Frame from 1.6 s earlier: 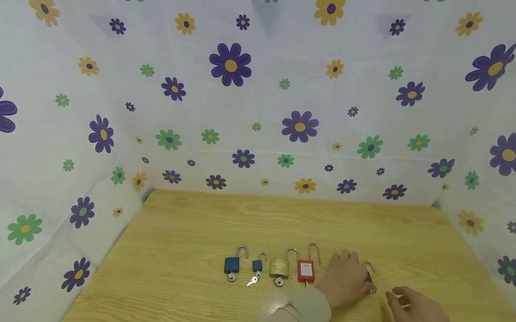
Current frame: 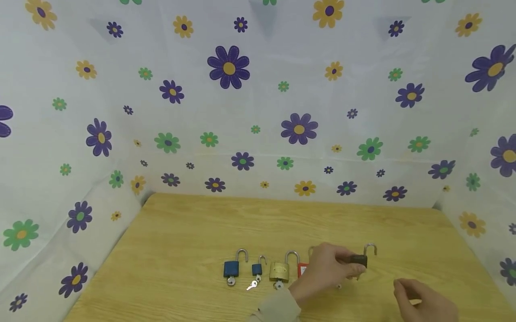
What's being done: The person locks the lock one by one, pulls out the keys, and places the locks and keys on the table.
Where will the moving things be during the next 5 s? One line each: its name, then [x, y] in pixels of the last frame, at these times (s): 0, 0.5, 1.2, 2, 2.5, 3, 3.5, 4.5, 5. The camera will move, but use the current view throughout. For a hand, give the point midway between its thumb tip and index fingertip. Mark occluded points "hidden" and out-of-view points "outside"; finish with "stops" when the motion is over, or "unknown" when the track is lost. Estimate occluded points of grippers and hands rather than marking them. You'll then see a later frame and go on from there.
black padlock: [360, 260] [355, 268] [351, 273] [345, 269] [346, 271] [346, 273] [346, 273] [337, 264] [338, 265]
black padlock's silver keys on a ring: [358, 276] [348, 284] [346, 290] [341, 285] [341, 287] [341, 288] [341, 289] [337, 281] [338, 282]
left hand: [350, 260] [342, 266] [336, 268] [331, 262] [331, 263] [331, 264] [332, 265] [325, 258] [325, 258]
right hand: [378, 274] [360, 258] [341, 248] [330, 259] [330, 259] [330, 261] [329, 262] [332, 268] [326, 271]

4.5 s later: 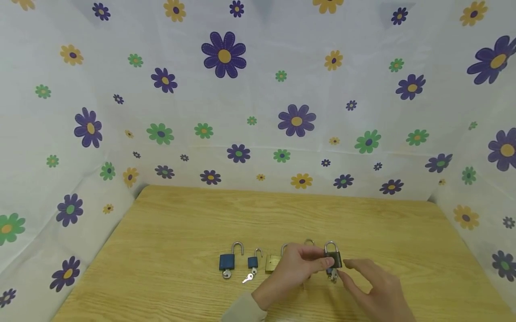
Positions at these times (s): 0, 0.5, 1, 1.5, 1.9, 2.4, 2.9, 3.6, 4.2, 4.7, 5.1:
black padlock: [333, 259] [333, 259] [332, 262] [332, 263] [334, 264] [323, 244] [311, 243] [305, 245] [306, 248] [308, 251] [309, 252]
black padlock's silver keys on a ring: [333, 275] [333, 276] [330, 279] [330, 282] [333, 284] [334, 286] [355, 275] [357, 288] [357, 290] stops
left hand: [322, 252] [321, 252] [320, 255] [320, 256] [322, 256] [312, 238] [300, 237] [295, 239] [294, 241] [296, 244] [299, 246]
right hand: [328, 262] [321, 265] [318, 266] [317, 270] [318, 272] [322, 273] [340, 271] [346, 284] stops

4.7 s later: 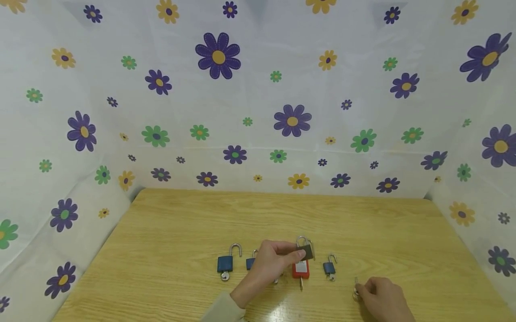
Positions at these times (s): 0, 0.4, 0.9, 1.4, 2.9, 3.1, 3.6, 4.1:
black padlock: [306, 251] [307, 252] [323, 257] [340, 260] [356, 266] stops
left hand: [293, 244] [296, 246] [311, 251] [328, 261] [335, 258] [336, 258] [324, 255] [315, 264]
right hand: [346, 284] [346, 284] [354, 286] [360, 291] stops

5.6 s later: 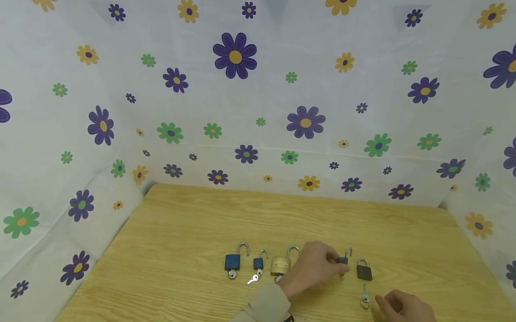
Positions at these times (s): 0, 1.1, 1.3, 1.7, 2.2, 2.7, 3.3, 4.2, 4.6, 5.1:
small blue padlock: [343, 260] [343, 273] [345, 277] [345, 282] [348, 285] [349, 288] [349, 287] [348, 285] [348, 287] [348, 290]
small blue padlock's silver key on a ring: [342, 276] [342, 289] [344, 293] [345, 298] [346, 300] [348, 302] [347, 301] [345, 300] [346, 302] [346, 304]
left hand: [333, 263] [333, 273] [335, 277] [337, 281] [338, 283] [340, 285] [337, 279] stops
right hand: [363, 293] [350, 276] [347, 271] [341, 265] [339, 266] [337, 269] [338, 268] [335, 273] [335, 276] [333, 278]

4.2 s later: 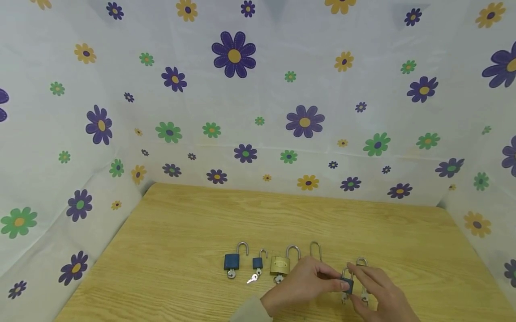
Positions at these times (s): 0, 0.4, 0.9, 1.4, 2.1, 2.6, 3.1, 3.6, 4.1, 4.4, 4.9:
small blue padlock: [347, 284] [348, 287] [347, 289] [348, 292] [346, 288] [343, 285] [339, 272] [340, 273] stops
small blue padlock's silver key on a ring: [344, 299] [345, 301] [345, 303] [347, 304] [345, 301] [343, 298] [343, 286] [343, 287] [342, 289] [343, 291] [346, 287]
left hand: [334, 277] [335, 278] [335, 280] [336, 282] [333, 280] [330, 277] [327, 267] stops
right hand: [335, 272] [334, 275] [333, 278] [333, 281] [332, 278] [331, 274] [332, 279] [327, 276] [326, 280] [328, 281] [331, 284]

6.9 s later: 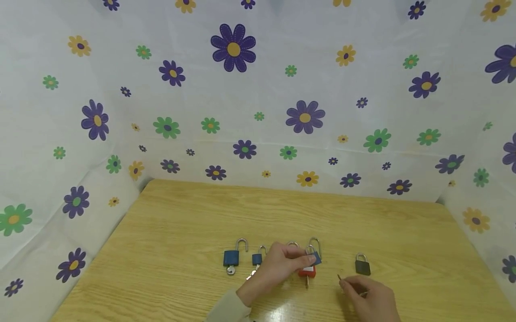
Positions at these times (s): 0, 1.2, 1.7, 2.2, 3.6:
small blue padlock: [315, 258] [311, 258] [322, 261] [335, 262] [340, 265]
small blue padlock's silver key on a ring: [340, 279] [340, 288] stops
left hand: [304, 252] [302, 252] [311, 256] [324, 261] [320, 257]
right hand: [327, 275] [328, 281] [355, 269] [370, 270] [367, 274]

